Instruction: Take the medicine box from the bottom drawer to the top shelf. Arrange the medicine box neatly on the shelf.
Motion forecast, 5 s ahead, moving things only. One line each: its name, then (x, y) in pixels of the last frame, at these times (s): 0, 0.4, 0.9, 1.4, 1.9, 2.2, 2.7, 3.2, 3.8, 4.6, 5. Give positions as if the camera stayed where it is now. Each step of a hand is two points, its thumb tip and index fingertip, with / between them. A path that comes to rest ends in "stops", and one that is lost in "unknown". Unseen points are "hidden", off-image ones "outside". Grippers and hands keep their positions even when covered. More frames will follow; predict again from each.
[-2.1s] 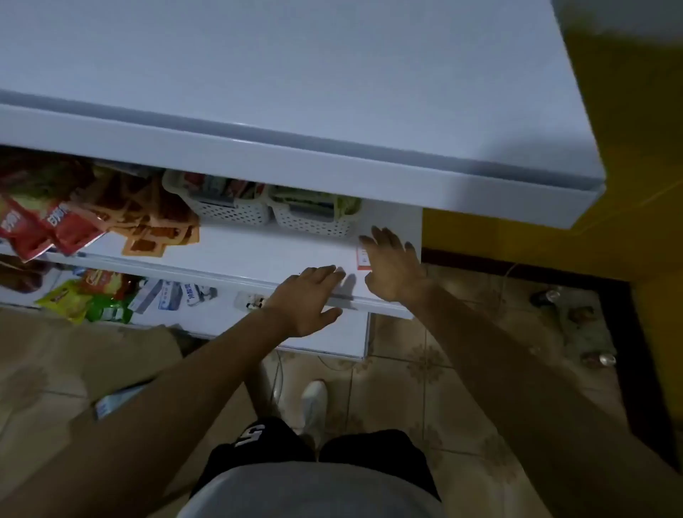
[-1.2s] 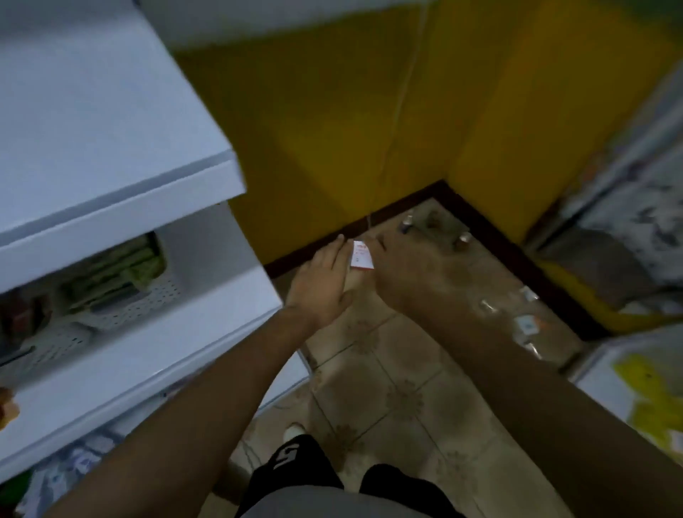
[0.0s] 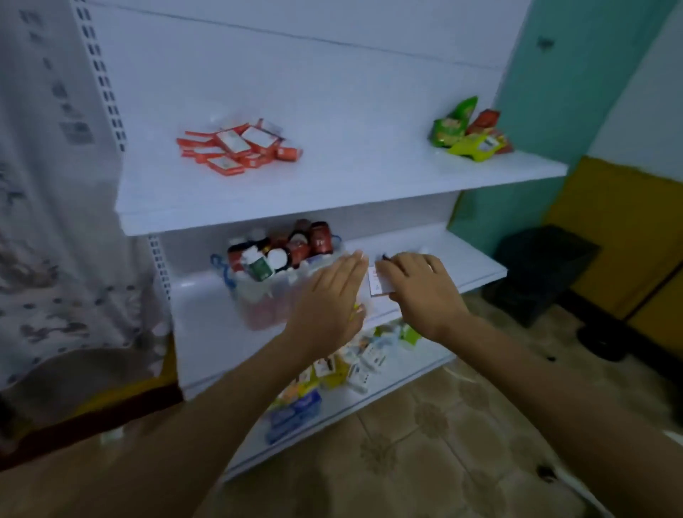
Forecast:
white and red medicine box: (380, 280) (447, 186) (432, 135) (402, 135) (399, 138) (400, 135) stops
white and red medicine box: (288, 152) (288, 152) (288, 152) (288, 152) (288, 152) (288, 152) (288, 152) (288, 152) (288, 152) (298, 147) (302, 128)
left hand: (362, 316)/(360, 263) (439, 197)/(438, 154) (438, 145)/(434, 113) (411, 137)/(398, 115) (410, 139)/(399, 120) (413, 138)/(399, 122) (414, 137)/(399, 122) (409, 139)/(395, 122) (392, 144)/(387, 128) (306, 147)/(296, 129) (305, 129)/(294, 118)
right hand: (398, 296)/(384, 264) (454, 198)/(454, 168) (439, 140)/(439, 117) (408, 135)/(403, 119) (411, 131)/(406, 128) (409, 128)/(403, 129) (403, 134)/(399, 125) (404, 137)/(403, 128) (382, 133)/(379, 129) (298, 145)/(293, 132) (305, 126)/(306, 100)

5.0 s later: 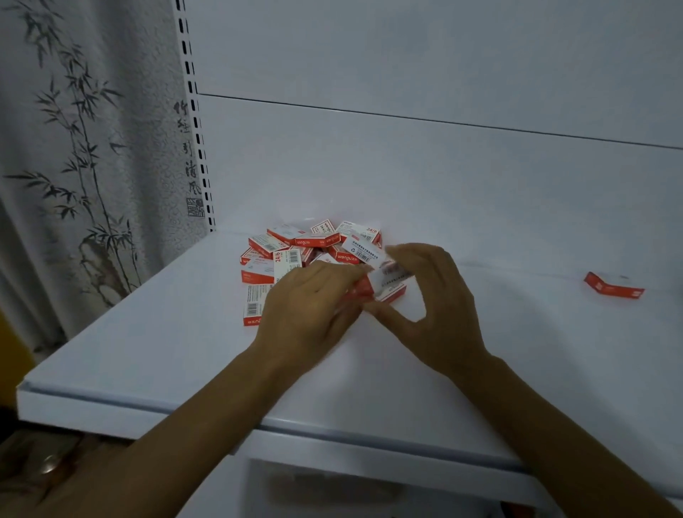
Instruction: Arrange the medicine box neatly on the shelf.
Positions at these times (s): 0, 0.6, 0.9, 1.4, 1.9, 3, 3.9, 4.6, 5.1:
white and red medicine box: (380, 282) (383, 279) (376, 291) (521, 269) (663, 297) (582, 276) (572, 278) stops
left hand: (370, 297)/(363, 268) (364, 281)/(364, 263) (370, 295)/(363, 272) (550, 303)/(517, 226) (681, 324)/(663, 253) (640, 317)/(597, 274) (633, 303)/(614, 253) (412, 334)/(367, 260) (380, 327)/(362, 263)
right hand: (367, 295)/(391, 246) (381, 296)/(403, 246) (369, 312)/(385, 266) (531, 295)/(543, 246) outside (612, 298)/(586, 294) (617, 278)/(610, 241) (397, 310)/(384, 267) (328, 316)/(344, 285)

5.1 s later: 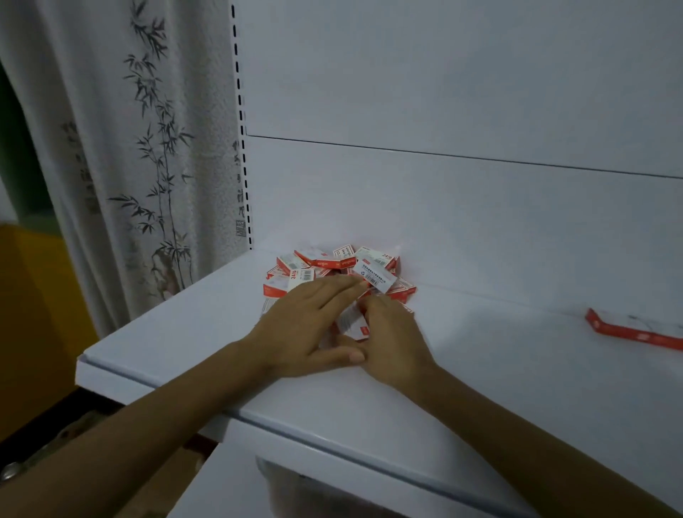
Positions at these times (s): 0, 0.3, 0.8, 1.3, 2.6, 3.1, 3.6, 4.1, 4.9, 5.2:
white and red medicine box: (354, 324) (373, 323) (376, 337) (441, 330) (651, 364) (646, 348) (636, 344) (632, 347) (648, 348) (648, 348)
left hand: (368, 345)/(364, 285) (363, 343)/(358, 272) (358, 354)/(366, 308) (427, 383)/(431, 280) (673, 384)/(648, 314) outside/(654, 310) (673, 389)/(636, 320) (678, 390)/(636, 321) (428, 331)/(420, 278) (359, 324)/(352, 285)
right hand: (328, 331)/(351, 304) (370, 344)/(379, 300) (380, 358)/(392, 318) (450, 353)/(461, 317) outside (670, 389)/(645, 342) (679, 386)/(643, 344) (676, 387)/(655, 347) (436, 331)/(432, 289) (352, 328)/(361, 295)

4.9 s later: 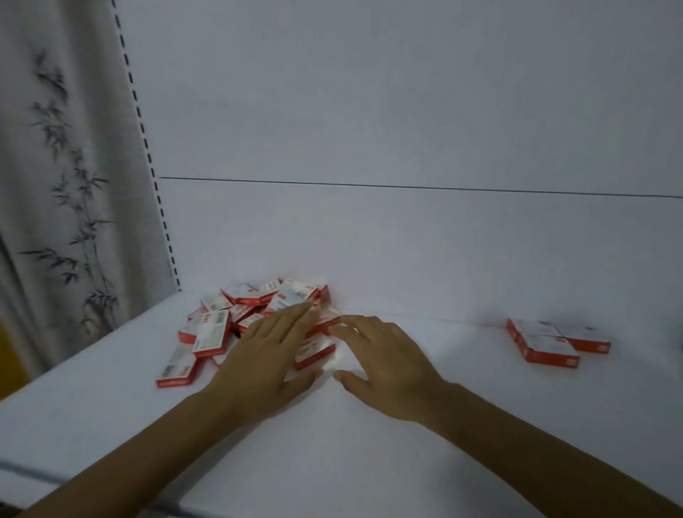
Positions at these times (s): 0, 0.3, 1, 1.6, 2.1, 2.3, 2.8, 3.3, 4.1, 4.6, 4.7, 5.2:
red and white staple box: hidden hidden (300, 340) (307, 349) (268, 344) (263, 351) (291, 365) (371, 391) (426, 323) stops
red and white staple box: (314, 350) (314, 350) (314, 350) (314, 350) (314, 350) (314, 350) (314, 350) (314, 350) (314, 350) (311, 359) (310, 361) (308, 370)
left hand: (325, 368)/(319, 312) (252, 371)/(254, 327) (254, 377)/(266, 342) (255, 375)/(266, 341) (249, 369)/(247, 311) (245, 365)/(248, 324) (257, 389)/(264, 332) (368, 350)/(373, 329) (371, 377)/(381, 349) (350, 382)/(367, 350) (323, 392)/(343, 365) (288, 399)/(291, 348)
right hand: (333, 367)/(331, 322) (251, 375)/(266, 336) (278, 356)/(291, 336) (297, 365)/(296, 338) (256, 367)/(258, 316) (249, 369)/(260, 320) (283, 384)/(284, 350) (353, 408)/(362, 370) (406, 342)/(431, 318) (380, 360)/(381, 340) (347, 369)/(350, 341) (297, 381)/(316, 363)

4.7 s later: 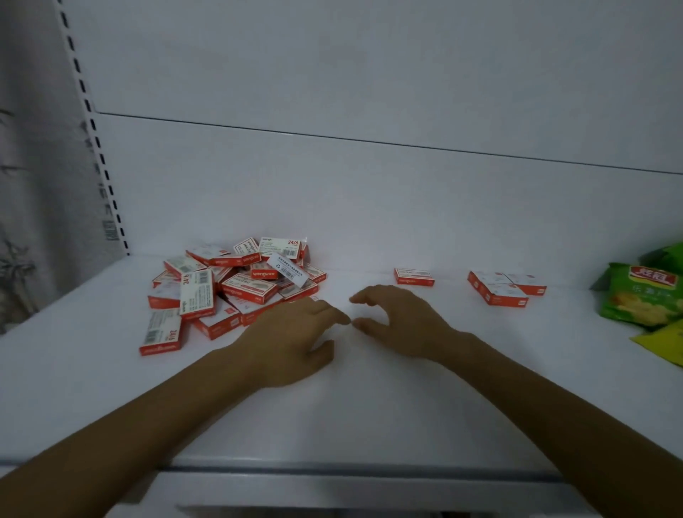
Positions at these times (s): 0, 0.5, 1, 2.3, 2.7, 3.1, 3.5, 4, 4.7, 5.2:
red and white staple box: (296, 320) (303, 327) (295, 298) (293, 322) (361, 332) (357, 331) (368, 280) (374, 272) stops
left hand: (337, 340)/(350, 314) (305, 349)/(299, 301) (288, 324)/(272, 272) (276, 297)/(296, 299) (311, 324)/(319, 301) (363, 273)/(367, 257) (364, 310)/(372, 295) (363, 313)/(371, 298) (339, 288)/(347, 267) (263, 315)/(268, 298)
right hand: (353, 318)/(350, 294) (305, 333)/(318, 316) (300, 313)/(306, 279) (282, 338)/(287, 291) (350, 346)/(366, 314) (346, 358)/(348, 323) (358, 300)/(365, 277) (358, 288)/(372, 272) (327, 270)/(322, 270) (283, 278)/(291, 258)

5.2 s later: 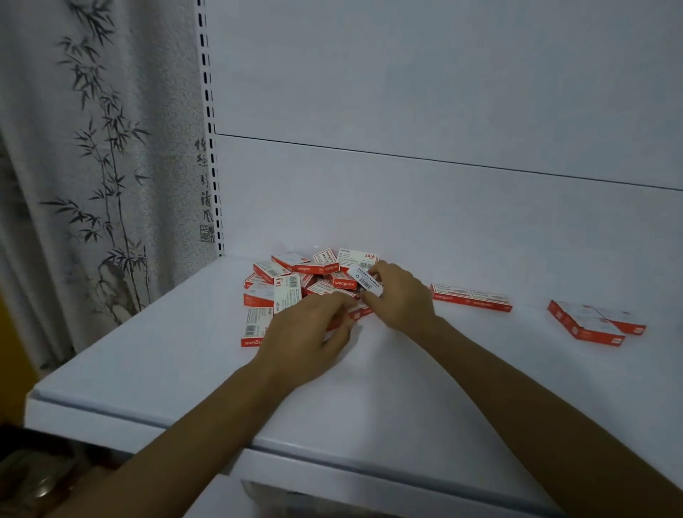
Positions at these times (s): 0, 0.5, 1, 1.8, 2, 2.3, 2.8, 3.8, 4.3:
white and red medicine box: (365, 279) (362, 258) (357, 309) (372, 323) (405, 327) (513, 340) outside outside outside
left hand: (352, 321)/(355, 305) (347, 292)/(331, 263) (337, 285)/(345, 298) (358, 329)/(360, 303) (382, 315)/(385, 307) (521, 353)/(507, 305) outside (670, 375)/(618, 334) (650, 374)/(616, 339)
right hand: (361, 288)/(369, 270) (370, 262)/(363, 263) (362, 321)/(362, 292) (392, 323)/(388, 293) (426, 324)/(420, 303) (527, 314)/(510, 305) outside outside/(682, 341) (682, 369)/(661, 345)

